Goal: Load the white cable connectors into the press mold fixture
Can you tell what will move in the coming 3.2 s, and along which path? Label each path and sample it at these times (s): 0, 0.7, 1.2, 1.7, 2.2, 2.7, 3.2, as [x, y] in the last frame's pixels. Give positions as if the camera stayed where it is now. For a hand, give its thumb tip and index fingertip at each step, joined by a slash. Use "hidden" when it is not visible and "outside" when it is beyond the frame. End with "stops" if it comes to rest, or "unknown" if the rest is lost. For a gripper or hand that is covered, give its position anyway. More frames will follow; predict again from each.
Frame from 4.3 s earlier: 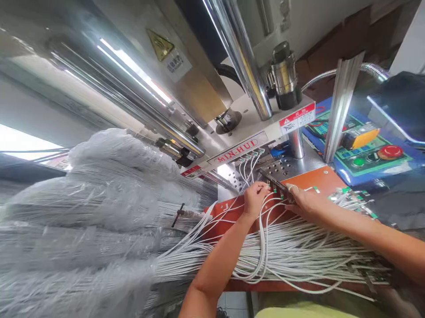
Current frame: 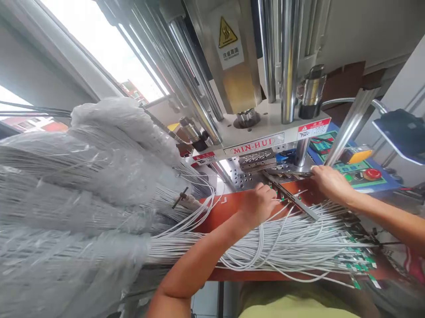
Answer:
metal fixture bar: [287, 194] [276, 189] [278, 190] [281, 192] [277, 190] stops
small bunch of white cables: [260, 237] [261, 252] [266, 254] [263, 247] [266, 246] stops
left hand: [279, 203]/[276, 204] [273, 216]/[280, 216] [285, 220]/[288, 212] [278, 208]/[282, 208] [285, 209]/[289, 211] [283, 205]/[289, 208] [283, 205]/[288, 208]
right hand: [314, 176]/[315, 177] [295, 215]/[293, 208] [291, 214]/[291, 219] [297, 208]/[291, 189] [295, 203]/[290, 201] stops

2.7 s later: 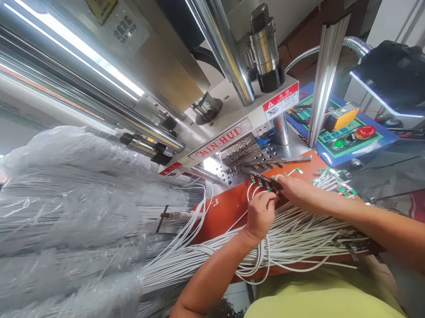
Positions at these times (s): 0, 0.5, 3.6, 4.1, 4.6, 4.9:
small bunch of white cables: [262, 247] [262, 247] [238, 183] [237, 183] [237, 180] [237, 196]
left hand: [273, 198]/[279, 199] [272, 198]/[278, 199] [226, 152]/[224, 149] [228, 157]/[225, 152] [227, 156]/[223, 151] [241, 156]/[239, 147]
right hand: [284, 190]/[280, 190] [286, 190]/[280, 189] [253, 139]/[249, 144] [235, 155]/[235, 155] unknown

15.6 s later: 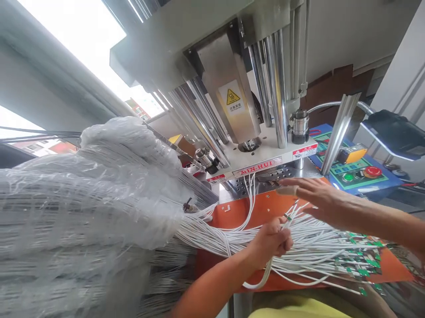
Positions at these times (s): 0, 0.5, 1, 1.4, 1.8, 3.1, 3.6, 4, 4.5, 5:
metal fixture bar: [297, 183] [297, 183] [297, 183] [289, 175] [285, 192] stops
small bunch of white cables: [268, 263] [279, 262] [269, 253] [266, 251] [268, 245] stops
left hand: [295, 228]/[296, 225] [295, 220]/[295, 229] [285, 212]/[283, 212] [286, 208]/[286, 209] [293, 208]/[290, 208] [293, 206]/[291, 209] [280, 195]/[279, 196] [273, 190]/[276, 193] [275, 198]/[277, 197] [276, 201]/[275, 198]
right hand: [301, 210]/[285, 200] [292, 225]/[274, 209] [321, 215]/[312, 216] [303, 181]/[297, 179] [299, 202]/[297, 200] [298, 204]/[297, 204] [291, 205]/[298, 206] [292, 207]/[293, 204] [292, 207]/[292, 203] [292, 207]/[295, 205]

